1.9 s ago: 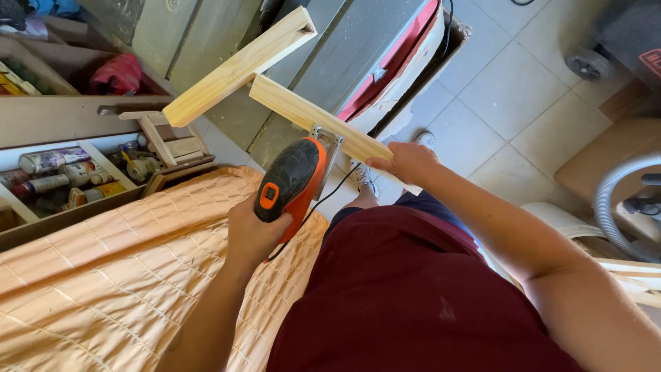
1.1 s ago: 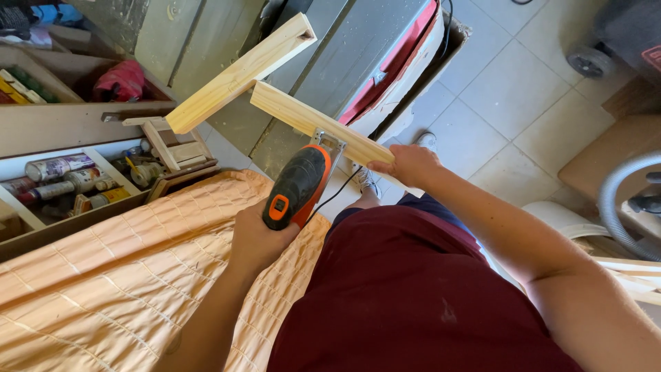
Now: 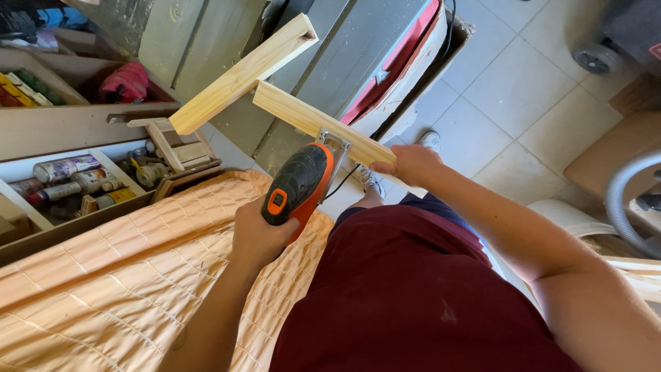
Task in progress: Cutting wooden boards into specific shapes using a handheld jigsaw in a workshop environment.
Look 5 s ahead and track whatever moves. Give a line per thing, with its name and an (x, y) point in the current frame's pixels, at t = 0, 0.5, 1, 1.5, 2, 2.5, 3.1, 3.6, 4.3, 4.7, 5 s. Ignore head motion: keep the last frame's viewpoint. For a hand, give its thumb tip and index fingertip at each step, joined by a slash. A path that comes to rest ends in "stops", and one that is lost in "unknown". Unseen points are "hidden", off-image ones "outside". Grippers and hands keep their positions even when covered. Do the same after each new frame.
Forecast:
orange and black jigsaw: (303, 184) (302, 179) (299, 181) (296, 184) (298, 177) (305, 163) (303, 161) (303, 164) (297, 174) (298, 176) (306, 161)
pale pine board: (337, 134) (336, 135) (338, 135) (338, 137) (338, 136) (341, 130) (346, 124) stops
pine board with a dark knot at one end: (244, 75) (244, 75) (244, 75) (244, 75) (244, 75) (246, 71) (255, 72) stops
left hand: (289, 225)/(282, 224) (286, 217)/(279, 217) (283, 219)/(279, 218) (278, 222)/(274, 222) (279, 215)/(274, 214) (282, 198)/(278, 199) (279, 196)/(274, 197) (279, 200)/(274, 200) (280, 209)/(273, 210) (282, 210)/(274, 212) (286, 197)/(276, 199)

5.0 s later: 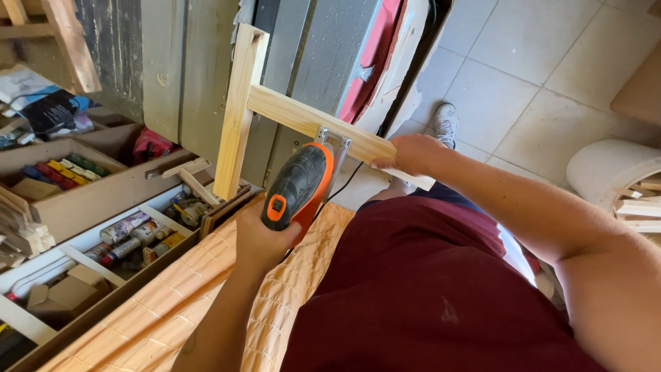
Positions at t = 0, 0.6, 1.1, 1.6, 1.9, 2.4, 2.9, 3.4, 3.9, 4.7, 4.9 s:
orange and black jigsaw: (303, 186) (300, 179) (304, 170) (304, 177) (304, 180) (303, 188) (304, 190) (303, 176) (304, 175) (304, 172) (303, 177)
left hand: (292, 226)/(284, 229) (288, 216)/(283, 216) (290, 206)/(280, 210) (292, 214)/(285, 217) (289, 215)/(285, 218) (292, 227)/(288, 230) (296, 228)/(288, 232) (289, 210)/(281, 214) (290, 209)/(281, 213) (294, 202)/(286, 207) (291, 210)/(282, 213)

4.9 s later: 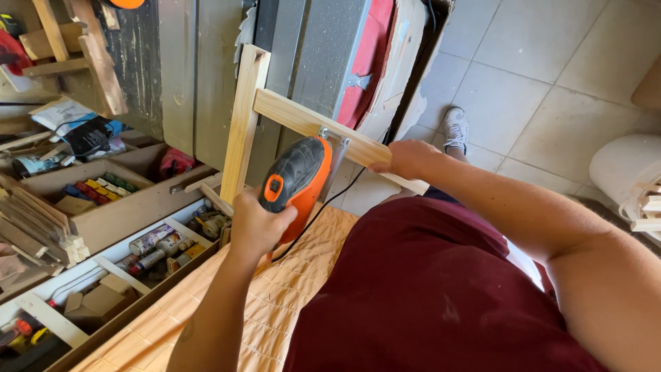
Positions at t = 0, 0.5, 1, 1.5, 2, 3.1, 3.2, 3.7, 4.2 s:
orange and black jigsaw: (301, 179) (301, 188) (302, 197) (303, 183) (300, 179) (301, 186) (301, 187) (303, 191) (300, 179)
left hand: (290, 211)/(282, 214) (290, 220)/(284, 224) (295, 231)/(289, 235) (291, 215)/(283, 218) (289, 208)/(279, 213) (290, 217)/(282, 223) (290, 219)/(284, 222) (291, 225)/(285, 230) (291, 210)/(277, 217)

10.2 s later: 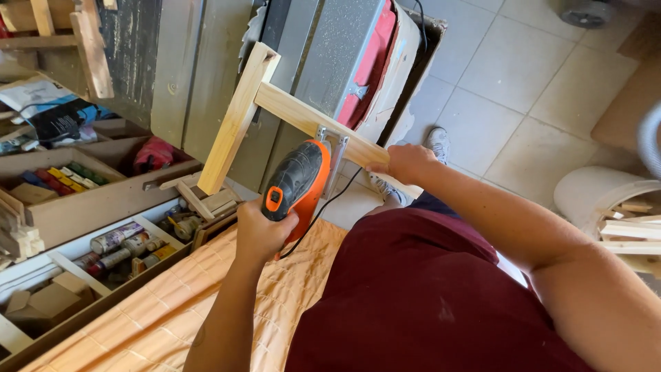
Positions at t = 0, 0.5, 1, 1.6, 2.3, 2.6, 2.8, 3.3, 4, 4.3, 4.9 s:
orange and black jigsaw: (299, 184) (302, 201) (300, 208) (293, 216) (256, 264) (252, 277) (246, 278) (245, 279) (238, 265) (259, 254) (297, 224)
pale pine board: (337, 138) (337, 138) (335, 134) (336, 135) (251, 53) (234, 80) (219, 100) (194, 112) (297, 120) (298, 122) (327, 140)
pine board with a dark knot at one end: (238, 119) (238, 119) (238, 119) (238, 119) (238, 119) (227, 147) (224, 156) (185, 132) (193, 123) stops
left hand: (290, 217)/(282, 220) (291, 237)/(283, 238) (296, 245)/(286, 245) (288, 253)/(281, 255) (261, 297)/(249, 309) (256, 306)/(252, 310) (251, 306)/(247, 312) (249, 307)/(246, 313) (241, 297)/(230, 307) (261, 290)/(250, 296) (295, 260)/(283, 263)
right hand: (363, 170)/(395, 166) (366, 168)/(396, 165) (369, 187)/(388, 160) (381, 191)/(388, 154) (275, 92)/(275, 43) (272, 124)/(272, 88) (270, 140)/(263, 108) (249, 151)/(244, 122) (349, 174)/(350, 138) (346, 167)/(354, 137) (374, 198)/(390, 170)

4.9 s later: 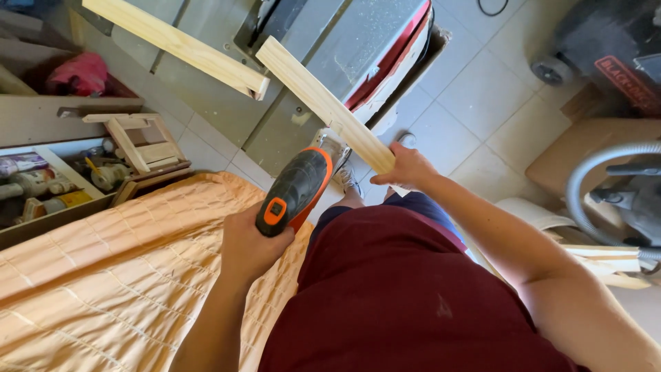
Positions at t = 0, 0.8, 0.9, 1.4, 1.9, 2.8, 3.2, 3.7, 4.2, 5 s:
orange and black jigsaw: (299, 191) (312, 177) (313, 178) (308, 179) (306, 178) (317, 167) (303, 176) (295, 185) (300, 187) (321, 158)
left hand: (290, 230)/(274, 231) (300, 216)/(292, 217) (300, 216)/(294, 218) (294, 217)/(286, 219) (290, 215)/(285, 218) (298, 200)/(292, 203) (289, 211)/(279, 215) (284, 218)/(271, 223) (289, 219)/(277, 224) (302, 185)/(292, 189)
right hand: (368, 184)/(386, 160) (363, 189)/(381, 166) (365, 189)/(381, 165) (360, 175)/(368, 168) (356, 175)/(366, 170) (352, 178)/(365, 172) stops

